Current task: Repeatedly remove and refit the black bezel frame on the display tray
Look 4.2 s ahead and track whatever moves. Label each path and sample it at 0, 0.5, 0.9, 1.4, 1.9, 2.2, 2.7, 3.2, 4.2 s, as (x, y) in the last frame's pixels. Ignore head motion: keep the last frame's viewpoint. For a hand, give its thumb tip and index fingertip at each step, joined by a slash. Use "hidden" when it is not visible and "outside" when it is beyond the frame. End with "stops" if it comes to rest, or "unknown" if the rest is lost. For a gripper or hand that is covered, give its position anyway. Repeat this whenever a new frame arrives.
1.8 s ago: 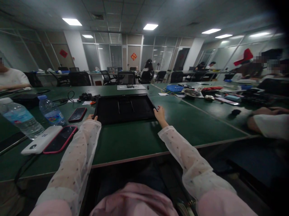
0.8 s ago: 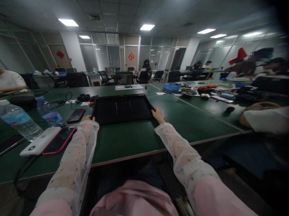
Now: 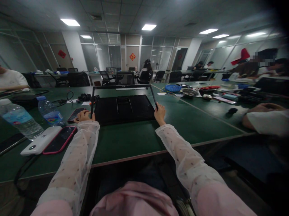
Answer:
black bezel frame: (123, 102) (124, 107) stops
left hand: (94, 113)/(92, 113) (95, 116)/(94, 116) (95, 116)/(93, 117) (96, 118)/(93, 118) (95, 116)/(91, 115) (92, 113)/(90, 114) (87, 113)/(85, 118) (95, 117)/(93, 118) (96, 116)/(93, 117)

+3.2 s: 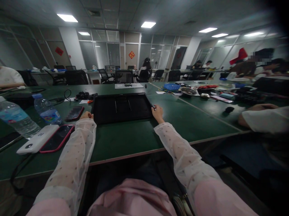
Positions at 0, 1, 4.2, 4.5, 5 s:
black bezel frame: (122, 107) (122, 106) (121, 108) (132, 104) (171, 102)
black display tray panel: (122, 108) (122, 108) (121, 108) (132, 104) (172, 101)
left hand: (93, 115)/(91, 116) (94, 115)/(91, 115) (91, 115)/(86, 113) (90, 115)/(87, 116) (92, 115)/(88, 119)
right hand: (152, 108)/(153, 106) (153, 109)/(152, 105) (147, 109)/(147, 103) (153, 107)/(155, 102) (173, 109)/(183, 108)

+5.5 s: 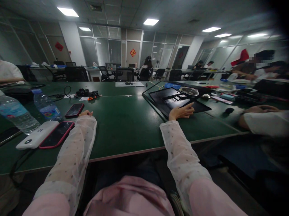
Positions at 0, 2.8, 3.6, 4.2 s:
black bezel frame: (168, 100) (125, 110) (128, 108) (128, 108)
left hand: (93, 113)/(89, 116) (97, 114)/(94, 111) (110, 120)/(107, 118) (108, 118)/(105, 116)
right hand: (179, 108)/(193, 102) (155, 111)/(152, 107) (158, 111)/(155, 107) (156, 110)/(154, 107)

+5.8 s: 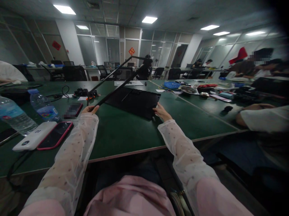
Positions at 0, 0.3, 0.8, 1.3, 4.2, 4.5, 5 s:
black bezel frame: (120, 78) (126, 90) (126, 99) (125, 103) stops
black display tray panel: (134, 101) (126, 104) stops
left hand: (98, 106)/(95, 107) (103, 109)/(98, 108) (104, 113)/(101, 111) (100, 110)/(94, 107) (81, 105)/(78, 101) (108, 110)/(103, 101) (97, 112)/(94, 109)
right hand: (152, 107)/(154, 100) (159, 101)/(160, 100) (154, 105)/(155, 99) (155, 110)/(156, 103) (161, 104)/(165, 101) (155, 105)/(161, 100) (156, 108)/(156, 104)

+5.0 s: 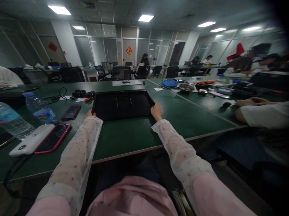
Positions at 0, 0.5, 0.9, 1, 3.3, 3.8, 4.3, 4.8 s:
left hand: (94, 114)/(92, 110) (95, 112)/(88, 106) (114, 113)/(111, 107) (113, 114)/(111, 108) (125, 111)/(125, 109) unknown
right hand: (154, 107)/(154, 103) (152, 104)/(153, 100) (130, 109)/(132, 104) (130, 109)/(132, 104) (117, 112)/(113, 106) (122, 111)/(120, 102) (112, 122)/(100, 113) (82, 203)/(62, 209)

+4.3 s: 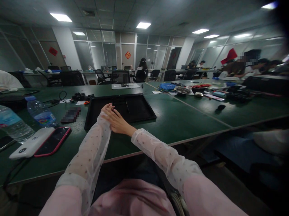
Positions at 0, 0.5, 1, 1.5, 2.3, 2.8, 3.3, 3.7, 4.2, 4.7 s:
black bezel frame: (120, 110) (120, 110) (119, 110) (119, 109) (118, 102) (117, 102) (118, 109) stops
left hand: (113, 103)/(113, 103) (106, 104)/(106, 102) (90, 115)/(87, 114) (90, 116)/(87, 116) (86, 114)/(85, 112) (86, 113)/(85, 110) (90, 116)/(88, 116) (89, 116)/(88, 116) (90, 115)/(88, 117) (86, 116)/(85, 117)
right hand: (112, 124)/(101, 115) (83, 202)/(64, 208) (145, 108)/(145, 101) (149, 109)/(148, 107) (151, 106)/(152, 101) (151, 106)/(152, 100) (149, 109)/(149, 104) (149, 109)/(149, 104) (149, 109)/(149, 105) (146, 110)/(147, 106)

